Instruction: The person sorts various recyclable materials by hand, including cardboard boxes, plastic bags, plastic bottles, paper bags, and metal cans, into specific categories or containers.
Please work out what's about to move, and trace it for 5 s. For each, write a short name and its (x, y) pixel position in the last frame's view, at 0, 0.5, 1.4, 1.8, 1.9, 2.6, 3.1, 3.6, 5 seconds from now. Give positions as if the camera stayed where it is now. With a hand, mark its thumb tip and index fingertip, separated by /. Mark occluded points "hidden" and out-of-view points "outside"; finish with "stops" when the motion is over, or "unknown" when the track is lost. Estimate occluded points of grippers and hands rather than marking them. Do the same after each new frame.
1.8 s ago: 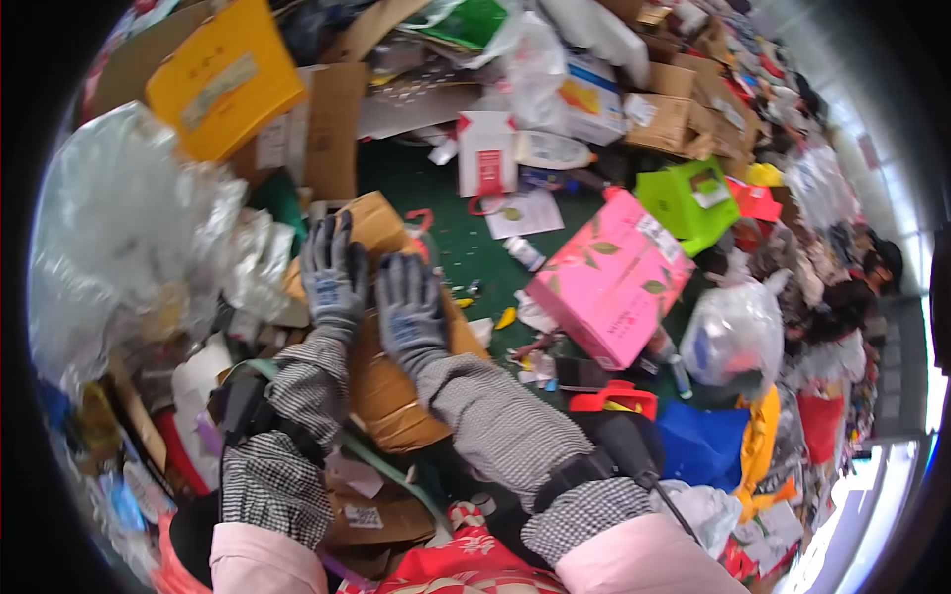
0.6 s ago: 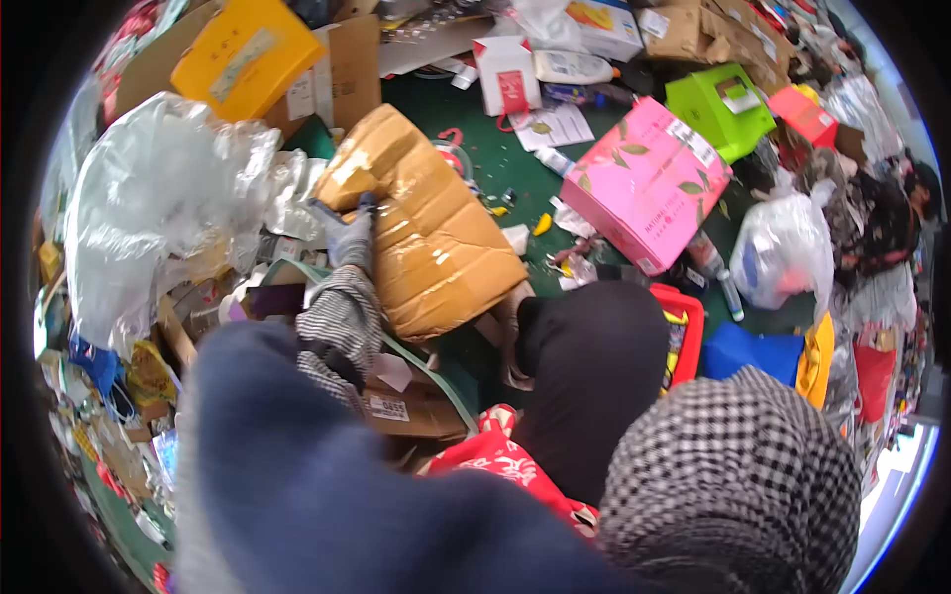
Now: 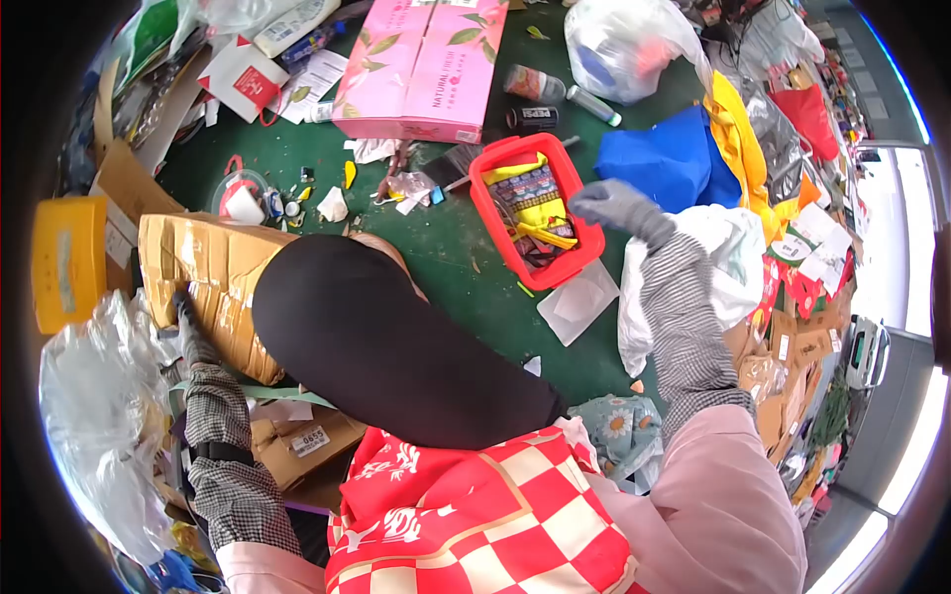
yellow utility knife: (547, 236) (548, 219) (141, 290) (146, 290) (149, 291) (174, 304) (186, 310) (169, 301) (260, 337)
left hand: (182, 320)/(179, 294) (179, 308)/(186, 299) (173, 304)/(168, 331) (174, 305)/(169, 331) (174, 305)/(169, 330) (180, 299)/(174, 326) unknown
right hand: (570, 210)/(570, 211) (542, 227)/(549, 214) (142, 297)/(131, 281) (148, 296)/(141, 281) (152, 296)/(143, 280) (181, 313)/(157, 288) (196, 318)/(167, 293) (180, 309)/(158, 287) (272, 352)/(244, 313)

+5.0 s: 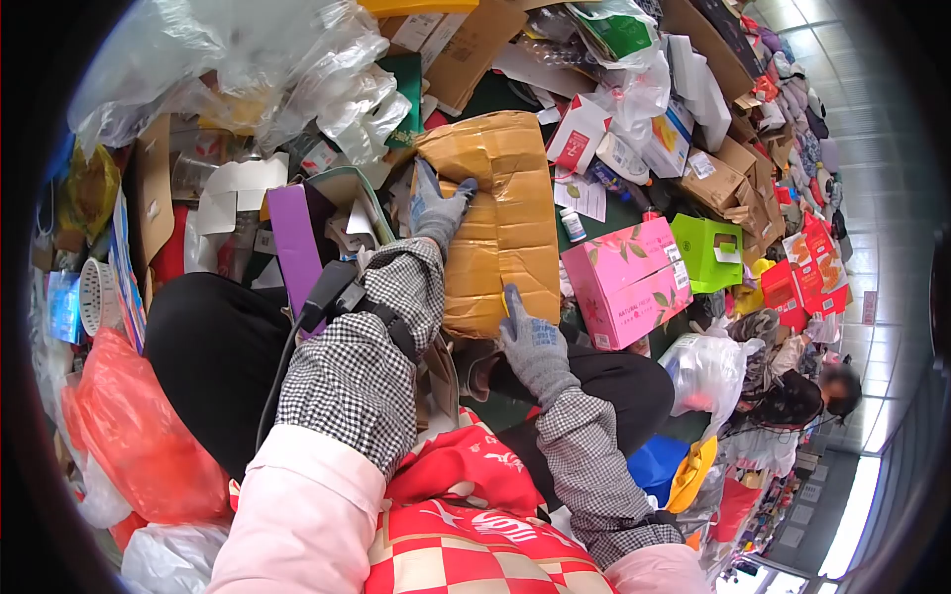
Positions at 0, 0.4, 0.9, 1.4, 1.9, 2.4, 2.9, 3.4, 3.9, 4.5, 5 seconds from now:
taped brown cardboard box: (493, 226) (493, 219) (490, 212) (494, 205) (502, 226) (524, 234) (500, 256) (491, 264) (492, 273) (512, 292) (614, 300)
yellow utility knife: (507, 309) (530, 368) (553, 221) (542, 221) (546, 239) (553, 241) (610, 276) (471, 398) (562, 303) (530, 360) (727, 373)
left hand: (472, 182)/(414, 157) (466, 176)/(419, 152) (459, 175)/(407, 154) (526, 280)/(520, 267) (508, 318)/(505, 310) (510, 359)/(506, 341) (461, 351)/(461, 325) (447, 351)/(445, 327) (480, 354)/(452, 319) (490, 191)/(488, 202) (584, 356)/(580, 299)
right hand: (502, 326)/(515, 285) (528, 382)/(542, 338) (526, 251)/(575, 212) (520, 249)/(564, 216) (522, 262)/(566, 226) (526, 262)/(573, 228) (583, 292)/(595, 281) (463, 407)/(453, 414) (531, 330)/(574, 299) (510, 372)/(552, 344) (713, 381)/(728, 354)

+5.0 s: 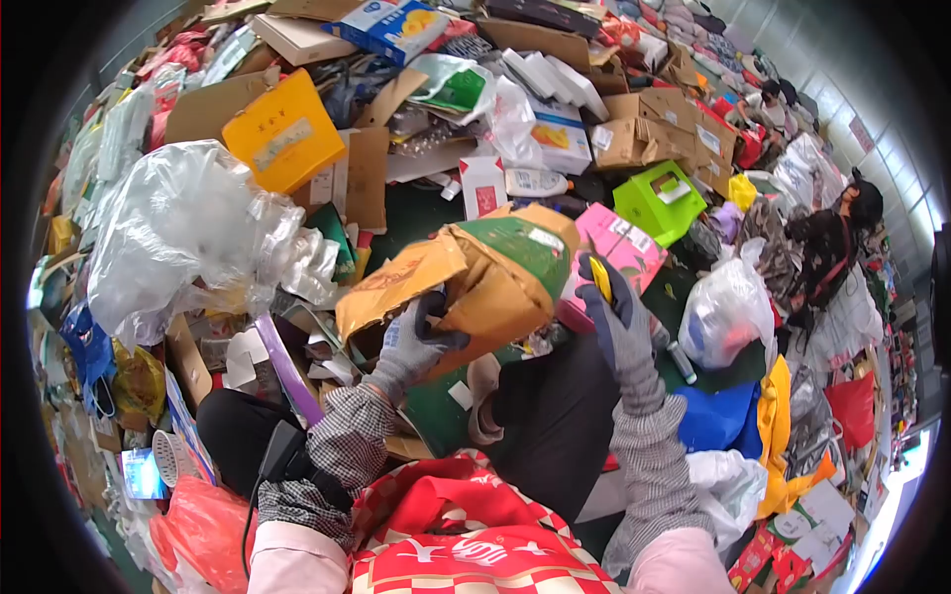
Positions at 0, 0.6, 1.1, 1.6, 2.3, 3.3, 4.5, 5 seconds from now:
taped brown cardboard box: (464, 290) (462, 328) (449, 332) (421, 343) (440, 319) (431, 309) (374, 280) (437, 259)
yellow utility knife: (600, 279) (539, 327) (556, 311) (431, 322) (498, 281) (493, 291) (540, 295) (529, 322)
left hand: (461, 340)/(441, 303) (483, 399)/(478, 354) (470, 398)/(474, 365) (472, 406)/(475, 377) (381, 350)/(386, 321) (345, 295)/(334, 291) (225, 319)/(219, 291) (366, 271)/(365, 248)
right hand: (586, 295)/(590, 263) (550, 338)/(547, 323) (545, 342)/(546, 313) (448, 341)/(443, 302) (498, 300)/(503, 270) (491, 309)/(500, 276) (506, 313)/(527, 300) (518, 325)/(510, 300)

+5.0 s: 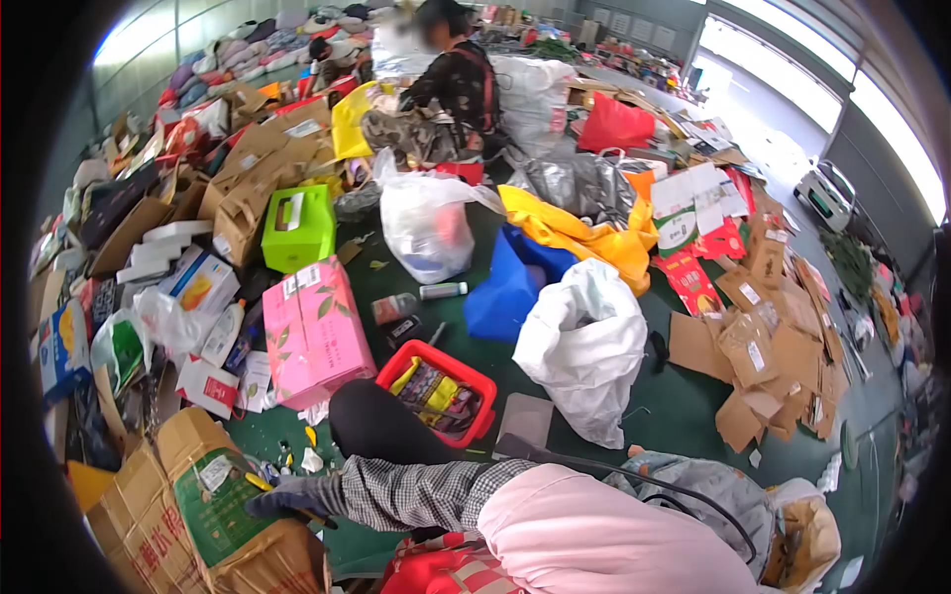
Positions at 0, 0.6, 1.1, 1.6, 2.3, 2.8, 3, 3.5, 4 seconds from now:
taped brown cardboard box: (201, 520) (502, 195) hidden hidden hidden hidden hidden hidden hidden
yellow utility knife: (263, 486) (453, 406) (566, 345) hidden hidden hidden hidden hidden hidden
white plastic bag with orange print: (220, 574) (220, 574) (220, 574) (220, 574) (220, 574) (220, 574) (220, 581) outside outside
left hand: (203, 565)/(190, 553) (223, 487)/(213, 466) outside/(183, 574) outside outside (215, 587)/outside outside unknown
right hand: (252, 505)/(246, 485) (624, 247)/(610, 238) (562, 321)/(553, 319) (408, 379)/(419, 375) (185, 444)/(174, 415) (213, 550)/(187, 529) (222, 556)/(196, 539) (212, 578)/(178, 554) (185, 574)/(174, 561)

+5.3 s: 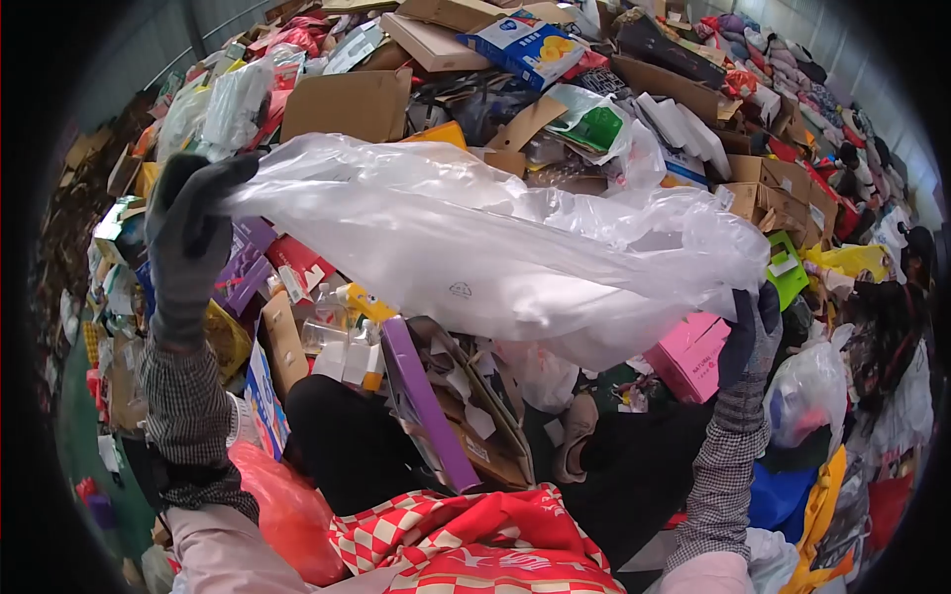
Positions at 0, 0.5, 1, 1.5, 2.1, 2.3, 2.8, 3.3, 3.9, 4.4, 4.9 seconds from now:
large clear plastic bag: (498, 252) (486, 291) (542, 303) (542, 312) (545, 307) (545, 309) (537, 272) (232, 197) (125, 512) (161, 520) (161, 520)
left hand: (232, 211)/(249, 173) (567, 437)/(607, 418) (563, 419)/(600, 337) (550, 364)/(558, 322) (566, 305)/(554, 274) (571, 303)/(558, 273) (515, 144)/(491, 120) (103, 250)/(97, 242) (108, 474)/(109, 470) (349, 312)/(350, 291) (419, 346)/(411, 329)
right hand: (729, 295)/(731, 276) (552, 383)/(551, 340) (571, 424)/(575, 395) (702, 307)/(690, 300) (692, 303)/(682, 300) (692, 304)/(683, 298) (705, 316)/(702, 302) (642, 287)/(644, 277) (598, 291)/(595, 283) (535, 346)/(539, 335) (488, 299)/(507, 297)

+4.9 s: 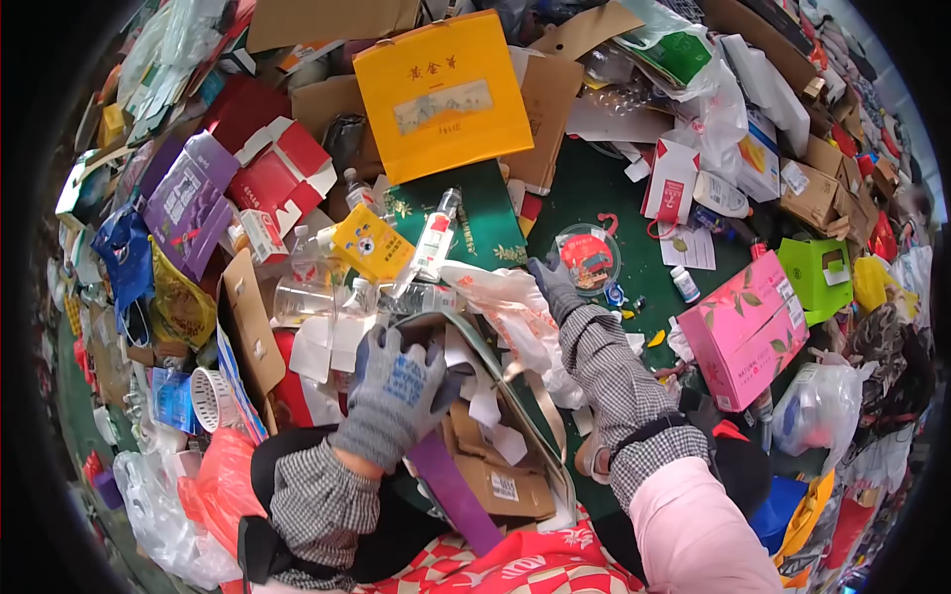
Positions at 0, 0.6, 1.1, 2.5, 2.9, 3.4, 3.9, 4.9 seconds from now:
pale green gift bag stuffed with purple cardboard and scraps: (473, 431) (473, 417) (461, 472) (514, 468) (520, 465) (511, 490) (529, 419) (506, 403)
dark green paper bag with gold lettering: (468, 215) (478, 216) (650, 201) (471, 442) (475, 442) (462, 446) stops
flattened yellow-red and blue-white cartons: hidden hidden (591, 242) (591, 242) (591, 242) (591, 242) (591, 242) (565, 221)
left hand: (448, 388)/(433, 357) (448, 389)/(439, 345) (415, 383)/(388, 314) (423, 358)/(417, 343) (403, 398)/(413, 378) (434, 422)/(381, 351) (454, 402)/(441, 356) (458, 397)/(449, 350)
right hand: (528, 262)/(550, 257) (515, 235)/(523, 229) (712, 330)/(733, 299) (543, 549)/(555, 535) (539, 524)/(553, 486) (539, 526)/(533, 501) (622, 283)/(660, 282) (576, 245)/(575, 245)

